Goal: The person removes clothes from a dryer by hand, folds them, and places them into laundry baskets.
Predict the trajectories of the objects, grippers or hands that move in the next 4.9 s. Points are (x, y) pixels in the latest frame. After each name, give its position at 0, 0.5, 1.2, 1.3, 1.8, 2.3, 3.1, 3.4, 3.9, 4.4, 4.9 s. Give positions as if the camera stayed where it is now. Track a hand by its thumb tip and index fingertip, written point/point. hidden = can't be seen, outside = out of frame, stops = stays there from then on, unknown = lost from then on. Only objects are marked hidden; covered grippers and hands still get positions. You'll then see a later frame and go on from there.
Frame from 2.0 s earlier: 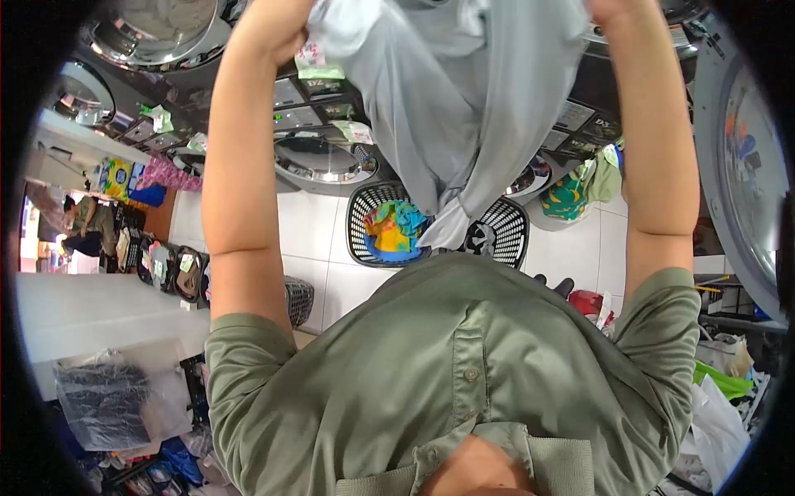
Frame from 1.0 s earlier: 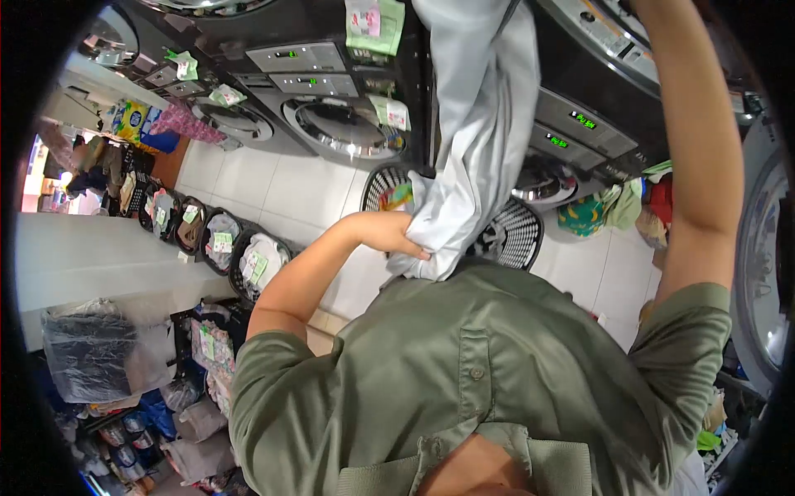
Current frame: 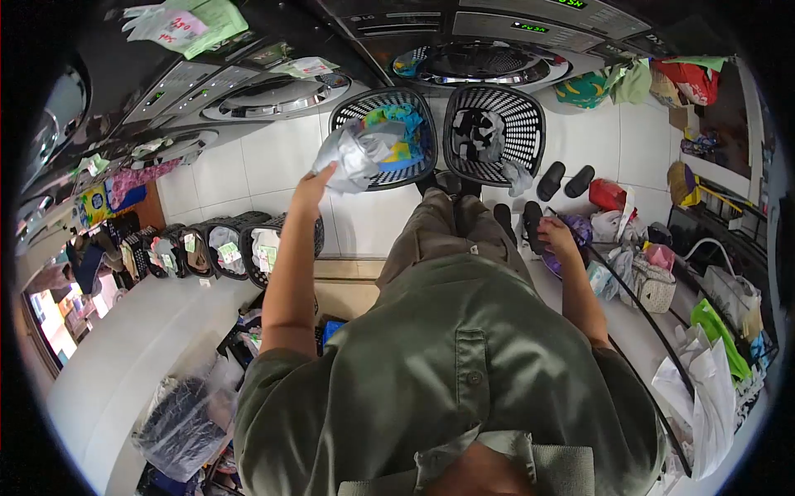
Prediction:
light gray pants: (354, 155) (388, 148) (388, 148) (388, 148) (388, 148) (388, 148) (388, 148) (388, 148) (388, 148) (388, 148) hidden
white shirt: hidden hidden hidden hidden hidden (714, 184) (494, 189) (477, 191) (442, 214) (383, 161) (379, 143)
left hand: (333, 166)/(325, 173) (341, 128)/(339, 135) (377, 142)/(372, 138) (382, 143)/(377, 137) unknown

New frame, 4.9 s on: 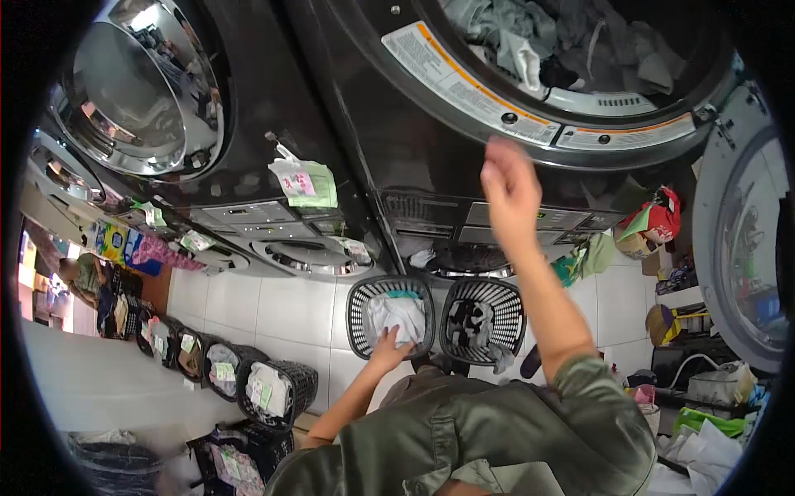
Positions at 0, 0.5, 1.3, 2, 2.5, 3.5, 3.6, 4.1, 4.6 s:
gray-green shirt: (503, 25) (622, 46) (564, 187) (532, 355) (500, 339) (445, 348) (445, 347) (455, 338) (442, 375)
left hand: (412, 344)/(396, 325) (424, 303)/(420, 284) (583, 140)/(567, 127) (532, 316)/(543, 299) (345, 274)/(328, 244) (417, 327)/(425, 326) (399, 315)/(409, 314) (351, 370)/(359, 370) (391, 387)/(389, 389)

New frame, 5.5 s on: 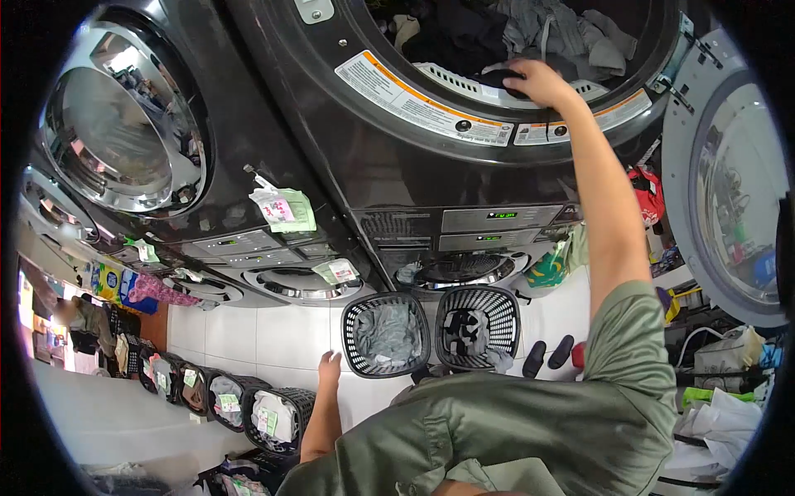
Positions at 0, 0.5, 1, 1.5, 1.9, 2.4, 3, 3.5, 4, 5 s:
dark charcoal shorts: (497, 56) (646, 178) (594, 324) (458, 326) (389, 321) (388, 334) stops
light gray sock: hidden hidden hidden hidden hidden hidden (537, 29) (597, 237) (513, 341) hidden
dark navy shirt: hidden hidden hidden hidden hidden hidden (497, 70) (497, 70) (488, 36) (502, 316)
left hand: (339, 354)/(332, 351) (545, 274)/(500, 197) (569, 341)/(585, 305) (457, 323)/(459, 326) (351, 332)/(351, 325) (359, 380)/(348, 373) (367, 364)/(360, 360) (482, 233)/(481, 209) outside/(476, 6) (441, 303)/(451, 297)
right hand: (503, 84)/(507, 69) (755, 244)/(746, 196) (678, 330)/(661, 300) (484, 318)/(483, 316) (409, 317)/(413, 313) (480, 104)/(481, 87) (546, 60)/(551, 56) (588, 276)/(589, 259) (538, 331)/(537, 322) (502, 366)/(499, 366)

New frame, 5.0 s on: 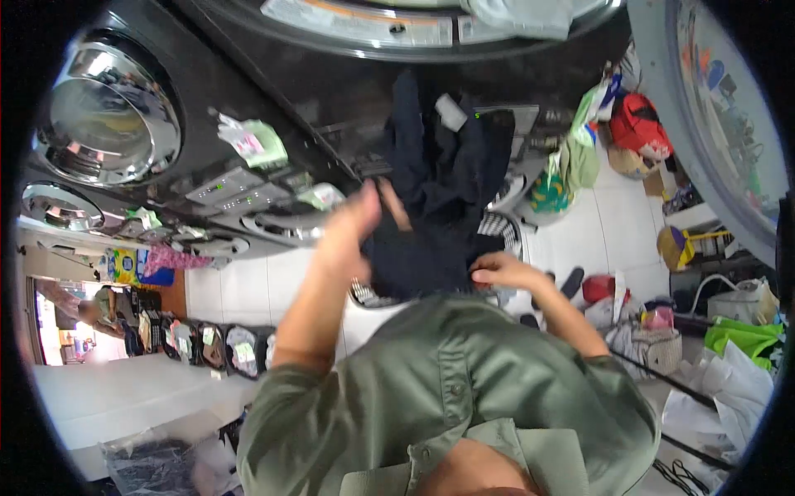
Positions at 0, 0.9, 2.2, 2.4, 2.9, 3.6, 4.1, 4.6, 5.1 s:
dark navy shirt: (437, 198) (414, 202) (353, 288) (411, 266) (395, 307) (370, 272) stops
light gray ribbed drawstring pants: (522, 15) (522, 15) (522, 15) (522, 15) (522, 15) (522, 15) (514, 11) (578, 168) (536, 93)
left hand: (361, 184)/(385, 185) (316, 131)/(318, 126) (223, 258)/(237, 253) (306, 287)/(342, 277) (366, 343)/(357, 326) (316, 286)/(305, 287) (360, 225)/(364, 217) outside/(509, 9) (537, 248)/(553, 231)
right hand: (474, 276)/(474, 278) (559, 198)/(566, 196) (610, 205)/(601, 197) (530, 252)/(509, 254) (485, 323)/(483, 298) (320, 129)/(318, 96) outside (604, 424)/(582, 426) (625, 181)/(568, 144)

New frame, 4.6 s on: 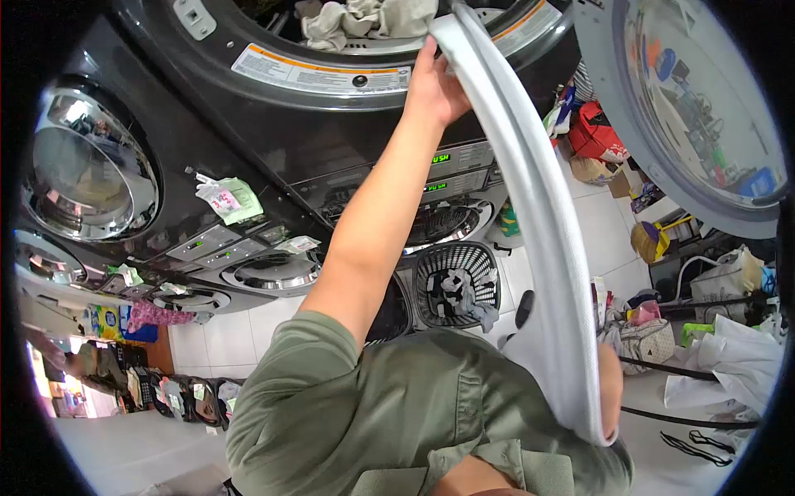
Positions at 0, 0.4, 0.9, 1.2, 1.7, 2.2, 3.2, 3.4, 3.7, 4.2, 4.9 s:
light gray ribbed drawstring pants: (540, 198) (494, 131) (452, 228) (457, 287) (376, 264) (366, 253) (477, 181) (497, 185) (522, 177) (514, 176) (496, 347)
left hand: (439, 45)/(464, 50) (512, 278)/(525, 260) (420, 255)/(404, 212) (431, 311)/(416, 281) (337, 261)/(316, 214) (310, 183)/(323, 164) (459, 255)/(488, 274) (442, 243)/(462, 237) (467, 276)/(447, 247) (429, 208)/(428, 203) (336, 358)/(337, 354)
right hand: (601, 423)/(580, 428) (586, 203)/(529, 175) (474, 242)/(465, 226) (455, 321)/(464, 312) (424, 253)/(423, 218) (358, 201)/(363, 166) (551, 114)/(518, 52) (581, 100)/(545, 66) (615, 93)/(592, 62) (605, 104)/(588, 86) (573, 251)/(550, 215)

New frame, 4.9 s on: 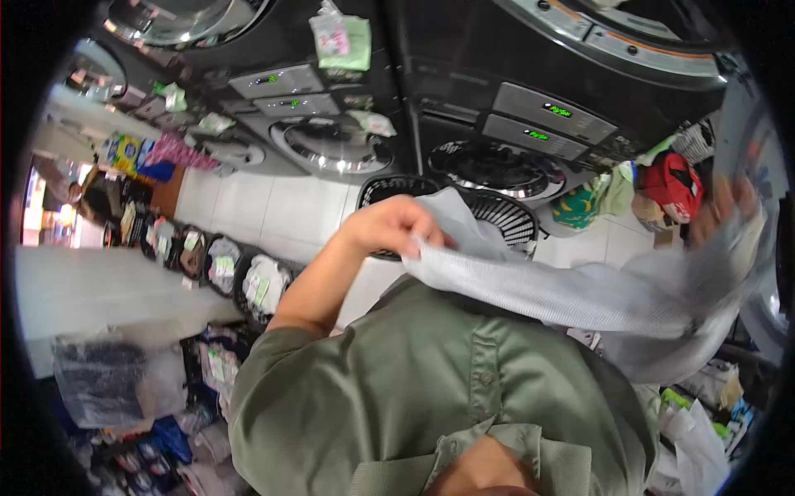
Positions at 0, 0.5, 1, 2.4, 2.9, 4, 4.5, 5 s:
light gray ribbed drawstring pants: (571, 298) (428, 262) (395, 225) (530, 223) stops
off-white garment: hidden hidden hidden (599, 166) (564, 151) (568, 205) (556, 206) (545, 165)
left hand: (420, 232)/(419, 230) (381, 232)/(386, 241) (344, 247)/(339, 250) (554, 83)/(565, 84) (565, 79)/(582, 89) (604, 138)/(602, 126) (572, 124)/(571, 135) (450, 48)/(464, 61)
right hand: (673, 246)/(668, 207) (478, 233)/(473, 233) (438, 253)/(439, 255) (678, 170)/(661, 156) (612, 170)/(618, 152) (557, 162)/(570, 140) (569, 168)/(555, 144) (630, 183)/(630, 176)

